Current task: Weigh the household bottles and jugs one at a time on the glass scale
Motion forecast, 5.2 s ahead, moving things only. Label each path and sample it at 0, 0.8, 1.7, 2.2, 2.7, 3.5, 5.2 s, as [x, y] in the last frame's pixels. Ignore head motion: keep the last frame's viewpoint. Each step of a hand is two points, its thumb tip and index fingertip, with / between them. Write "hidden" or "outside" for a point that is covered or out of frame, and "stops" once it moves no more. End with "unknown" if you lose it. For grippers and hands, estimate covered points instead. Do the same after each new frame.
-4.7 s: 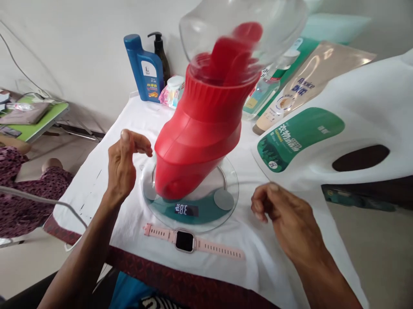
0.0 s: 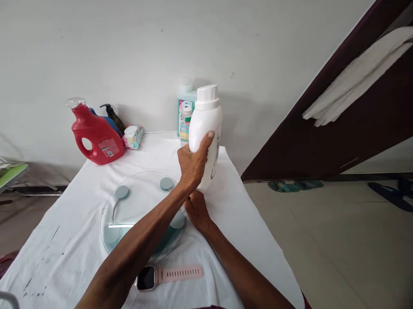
white detergent jug: [205, 137] [129, 165] [154, 156] [154, 156] [154, 156] [144, 165] hidden
left hand: [214, 128]/[203, 152] [99, 174]/[96, 206] unknown
right hand: [182, 192]/[190, 200] [179, 186]/[182, 200] [179, 187]/[182, 200] [178, 188]/[182, 200] [179, 188]/[182, 201] [177, 189]/[184, 202] [178, 188]/[186, 202]

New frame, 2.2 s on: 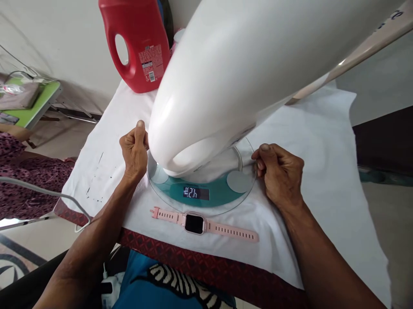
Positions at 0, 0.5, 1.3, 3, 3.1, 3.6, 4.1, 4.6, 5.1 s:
white detergent jug: [232, 82] [232, 82] [231, 90] hidden [132, 52] [138, 55] stops
beige Rejoice tube: [361, 52] [361, 52] [361, 52] [361, 52] [361, 52] [367, 23] [315, 57] [243, 105] [239, 120]
left hand: [144, 120]/[142, 148] [144, 123]/[141, 149] [140, 142]/[167, 139] unknown
right hand: [260, 143]/[253, 161] [260, 144]/[253, 161] [258, 144]/[255, 164] [258, 143]/[255, 163] [258, 142]/[256, 163] [348, 35]/outside unknown

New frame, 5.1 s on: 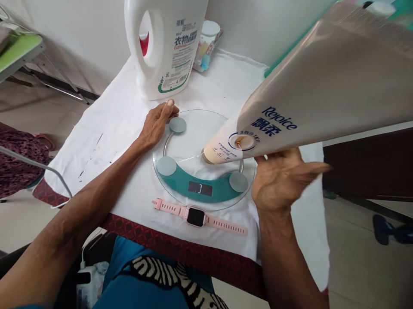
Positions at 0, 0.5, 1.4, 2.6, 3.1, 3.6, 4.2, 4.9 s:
beige Rejoice tube: [274, 122] [274, 120] [274, 120] [125, 55] [134, 48] stops
small clear bottle with white cap: [323, 51] [323, 51] [323, 51] [323, 51] [323, 51] [323, 51] [311, 48] [286, 92]
left hand: [173, 96]/[180, 116] [174, 95]/[181, 115] [188, 96]/[187, 97] [142, 62]/[129, 67] [156, 92]/[109, 63] [173, 115]/[165, 114] [172, 118]/[169, 117] [170, 119]/[169, 118]
right hand: [310, 157]/[262, 145] [316, 151]/[265, 148] [305, 147]/[260, 146] [302, 143]/[256, 144] [349, 99]/[315, 107] [346, 45]/[343, 66] [289, 49]/[331, 43] [250, 99]/[273, 81]

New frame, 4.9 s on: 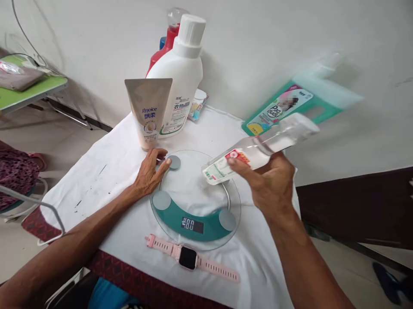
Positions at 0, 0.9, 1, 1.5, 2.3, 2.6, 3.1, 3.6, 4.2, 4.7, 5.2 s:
small clear bottle with white cap: [252, 154] [222, 170] [222, 170] [222, 170] [222, 170] [218, 172] [183, 112] [174, 125] stops
translucent green detergent jug: [297, 107] [297, 107] [297, 107] [297, 107] [297, 107] [297, 107] [297, 107] [297, 107] [297, 107] [292, 114] [333, 146]
left hand: [170, 159]/[168, 156] [170, 158]/[168, 158] [170, 158]/[168, 159] [171, 158]/[168, 159] [170, 160]/[168, 159] [171, 166]/[168, 160] [172, 168]/[169, 159] [172, 167]/[170, 158] [175, 165]/[171, 157] [175, 164]/[172, 157] [171, 166]/[170, 160]
right hand: [229, 155]/[244, 143] [279, 202]/[259, 195] [278, 201]/[256, 196] [271, 198]/[254, 195] [214, 196]/[233, 168] [199, 176]/[221, 158] [170, 118]/[187, 113] [160, 132]/[178, 119] [310, 106]/[324, 115] [305, 92]/[312, 107] [351, 150]/[375, 173]

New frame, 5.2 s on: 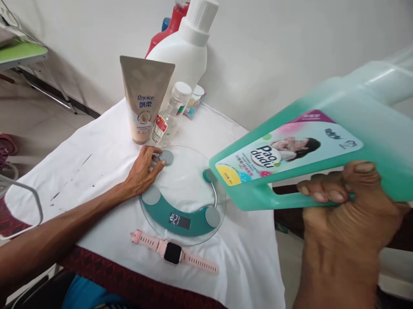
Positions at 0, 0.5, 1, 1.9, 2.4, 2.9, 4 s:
translucent green detergent jug: [316, 154] [243, 167] [249, 169] [249, 169] [249, 169] [244, 168] [105, 105]
left hand: [164, 161]/[162, 155] [161, 160]/[161, 156] [160, 161]/[161, 156] [163, 162]/[163, 156] [163, 163]/[163, 157] [167, 165]/[163, 153] [109, 147]/[20, 98]
right hand: [337, 160]/[352, 183] [250, 190]/[268, 219] [361, 256]/[272, 213] [244, 209]/[241, 219] [248, 205]/[240, 219] [340, 248]/[260, 215] [94, 93]/[120, 154]

